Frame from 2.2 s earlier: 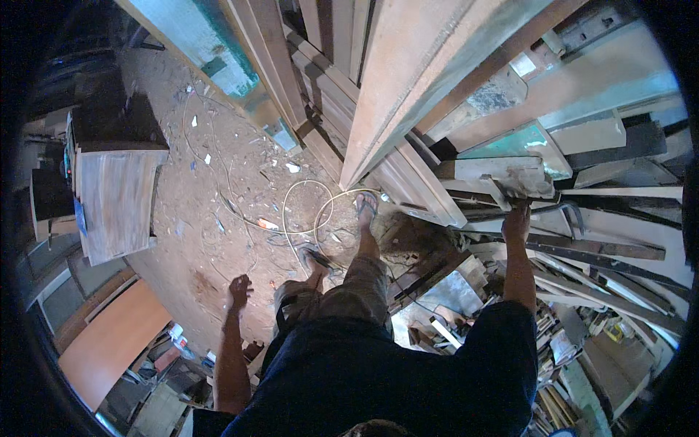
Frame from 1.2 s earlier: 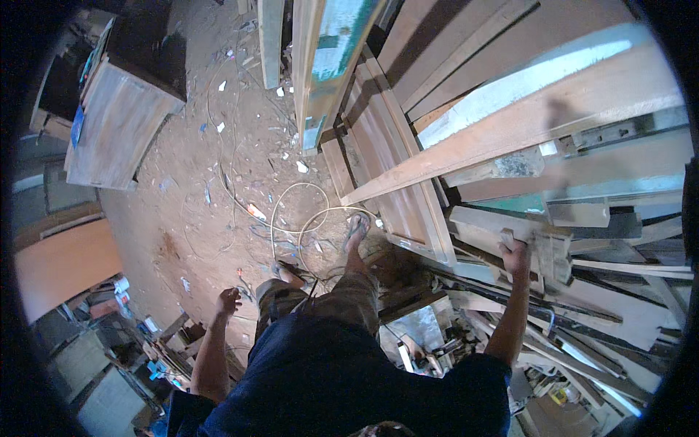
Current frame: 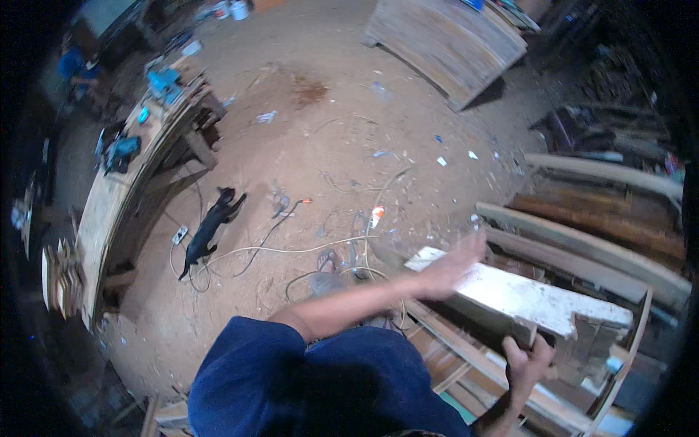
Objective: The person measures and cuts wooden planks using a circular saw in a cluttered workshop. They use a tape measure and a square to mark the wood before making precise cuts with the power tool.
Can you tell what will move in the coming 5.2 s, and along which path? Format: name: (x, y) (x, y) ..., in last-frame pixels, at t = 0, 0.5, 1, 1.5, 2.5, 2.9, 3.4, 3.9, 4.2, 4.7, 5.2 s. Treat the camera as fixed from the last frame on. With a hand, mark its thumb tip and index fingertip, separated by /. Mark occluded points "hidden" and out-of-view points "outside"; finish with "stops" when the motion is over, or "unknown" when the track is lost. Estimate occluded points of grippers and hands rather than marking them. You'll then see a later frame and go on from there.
long wooden cutting jig with crossbar: (497, 300) (414, 217) (282, 165) (168, 172) (80, 282) (72, 271) (76, 265) (84, 260) (92, 262) (87, 267) (87, 267)
small dark blue-green scrap: hidden hidden hidden hidden (63, 196) (63, 196) (63, 196) (63, 196) (63, 196) (82, 187) (96, 179)
left hand: (441, 180)/(430, 148) (229, 261)/(230, 261) (286, 229)/(294, 227) (204, 241)/(208, 233) (109, 319)/(113, 319) (98, 311)/(100, 310) (100, 302)/(103, 301) (107, 303)/(109, 302) (102, 300)/(106, 299) (106, 322)/(112, 326) (101, 316)/(106, 317)
right hand: (511, 344)/(518, 333) (455, 226)/(464, 222) (220, 189)/(239, 177) (113, 187)/(115, 174) (66, 253)/(69, 252) (66, 239)/(69, 239) (75, 229)/(78, 230) (85, 222)/(93, 221) (86, 192)/(95, 187) (105, 190)/(114, 175) (113, 168)/(125, 157)

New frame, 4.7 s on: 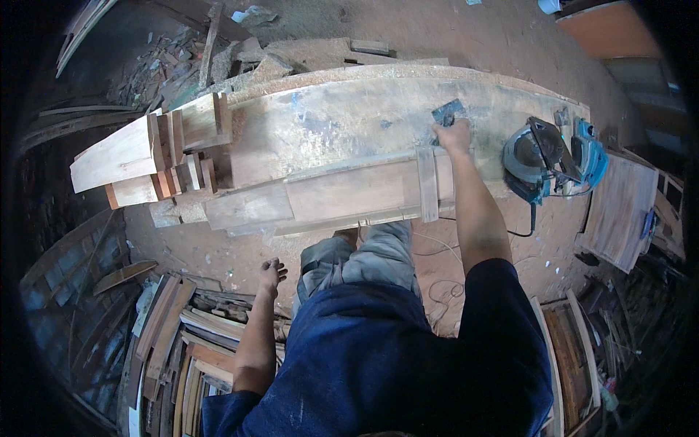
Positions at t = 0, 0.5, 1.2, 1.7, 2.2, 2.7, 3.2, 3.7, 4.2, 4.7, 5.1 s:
small dark blue-green scrap: (448, 115) (451, 112) (373, 146) (293, 311) (337, 376) (308, 391) hidden hidden hidden hidden hidden
left hand: (276, 257)/(278, 260) (277, 251)/(281, 251) (281, 229)/(285, 222) (300, 278)/(299, 274) (330, 355)/(334, 354) (310, 379)/(306, 373) (282, 416)/(282, 408) (340, 336)/(347, 334) (283, 327)/(286, 323) (268, 245)/(280, 242) (238, 223)/(255, 215)
right hand: (435, 126)/(460, 125) (448, 102)/(472, 112) (384, 146)/(393, 130) (327, 264)/(323, 247) (363, 234)/(364, 227) (301, 276)/(306, 271) (265, 318)/(266, 316) (322, 287)/(328, 278) (436, 241)/(436, 244) (454, 243)/(453, 240) (426, 190)/(448, 178)

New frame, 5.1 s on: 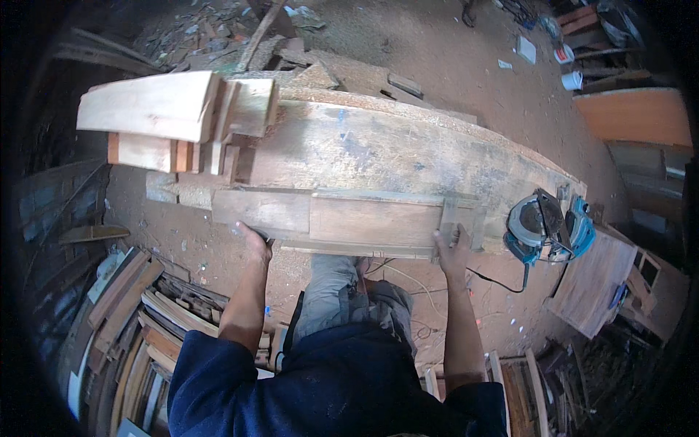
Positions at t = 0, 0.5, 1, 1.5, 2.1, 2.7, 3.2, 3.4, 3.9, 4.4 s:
long wooden cutting jig with crossbar: (352, 221) (357, 206) (356, 214) (348, 224) (353, 227) (349, 231) (353, 229) (375, 218) (357, 207) (356, 206)
left hand: (239, 219)/(255, 216) (227, 219)/(242, 219) (230, 225)/(242, 224) (236, 234)/(247, 231) (233, 231)/(241, 227) (226, 232)/(235, 231) (252, 230)/(267, 228) (279, 227)/(281, 229) (289, 223)/(286, 220) (145, 147)/(133, 170)
right hand: (438, 233)/(458, 227) (442, 209)/(454, 205) (442, 215)/(456, 208) (440, 226)/(458, 219) (439, 229)/(456, 222) (426, 229)/(437, 226) (451, 230)/(455, 230) (466, 231)/(469, 232) (454, 228)/(462, 226) (455, 223)/(474, 226)

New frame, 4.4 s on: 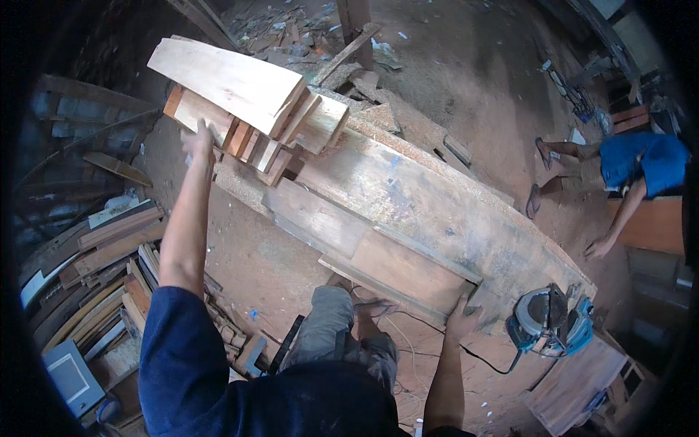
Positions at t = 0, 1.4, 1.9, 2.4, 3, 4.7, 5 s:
long wooden cutting jig with crossbar: (377, 251) (396, 264) stops
short pale wooden plank: (203, 117) (219, 213) (342, 275) (397, 302) (424, 298) (458, 296) (443, 297)
left hand: (203, 118)/(183, 133) (204, 202)/(205, 198) (312, 276)/(347, 254) (324, 240)/(334, 238) (365, 289)/(358, 248) (412, 293)/(427, 260) (384, 277)/(380, 244)
right hand: (465, 295)/(481, 303) (424, 305)/(446, 299) (351, 298)/(356, 282) (408, 303)/(412, 288) (431, 318)/(440, 311) (476, 314)/(481, 307) (463, 310)/(462, 306)

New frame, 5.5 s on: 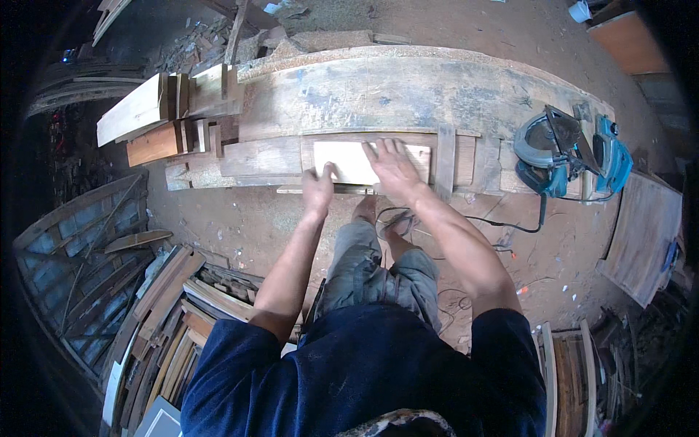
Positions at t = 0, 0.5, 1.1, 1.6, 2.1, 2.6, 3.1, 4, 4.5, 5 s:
short pale wooden plank: (369, 163) (353, 163) (370, 159) (388, 158) (428, 156) (436, 159) (431, 155) stops
left hand: (323, 164)/(314, 169) (350, 148)/(347, 139) (343, 190)/(315, 159) (370, 184)/(334, 150) (392, 183)/(367, 144) (413, 180)/(412, 134) (409, 180)/(413, 135) (400, 182)/(372, 146) (405, 180)/(381, 144) (426, 177)/(426, 129)
right hand: (376, 181)/(368, 138) (371, 175)/(406, 147) (453, 168)/(460, 163) (452, 159)/(461, 153) (468, 157)/(483, 151) (478, 156)/(480, 152) (472, 174)/(472, 131) (479, 170)/(483, 160) (485, 169)/(486, 162) (516, 183)/(522, 176)

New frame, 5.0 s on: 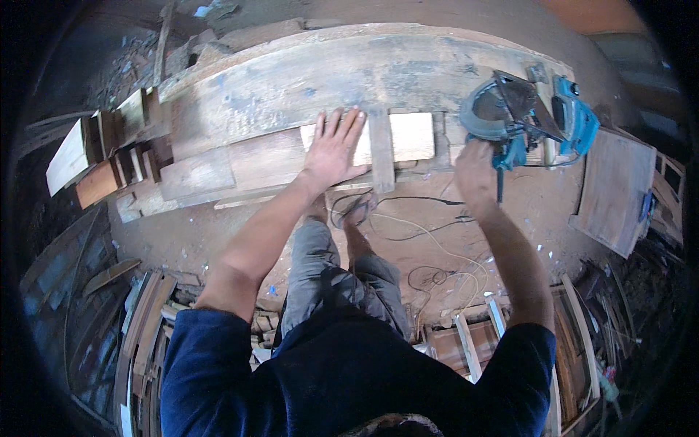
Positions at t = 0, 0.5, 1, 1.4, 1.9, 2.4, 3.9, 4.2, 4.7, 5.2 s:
teal circular saw: (506, 118) (529, 161) (477, 235) (453, 221) (455, 211) (454, 192) (454, 145) (453, 138) (458, 122) (521, 124)
right hand: (471, 160)/(477, 152) (513, 175)/(518, 164) (489, 262)/(491, 248) (472, 243)/(470, 228) (468, 235)/(470, 223) (472, 218)/(472, 206) (484, 176)/(478, 162) (484, 168)/(478, 154) (483, 149)/(475, 137) (512, 159)/(518, 148)

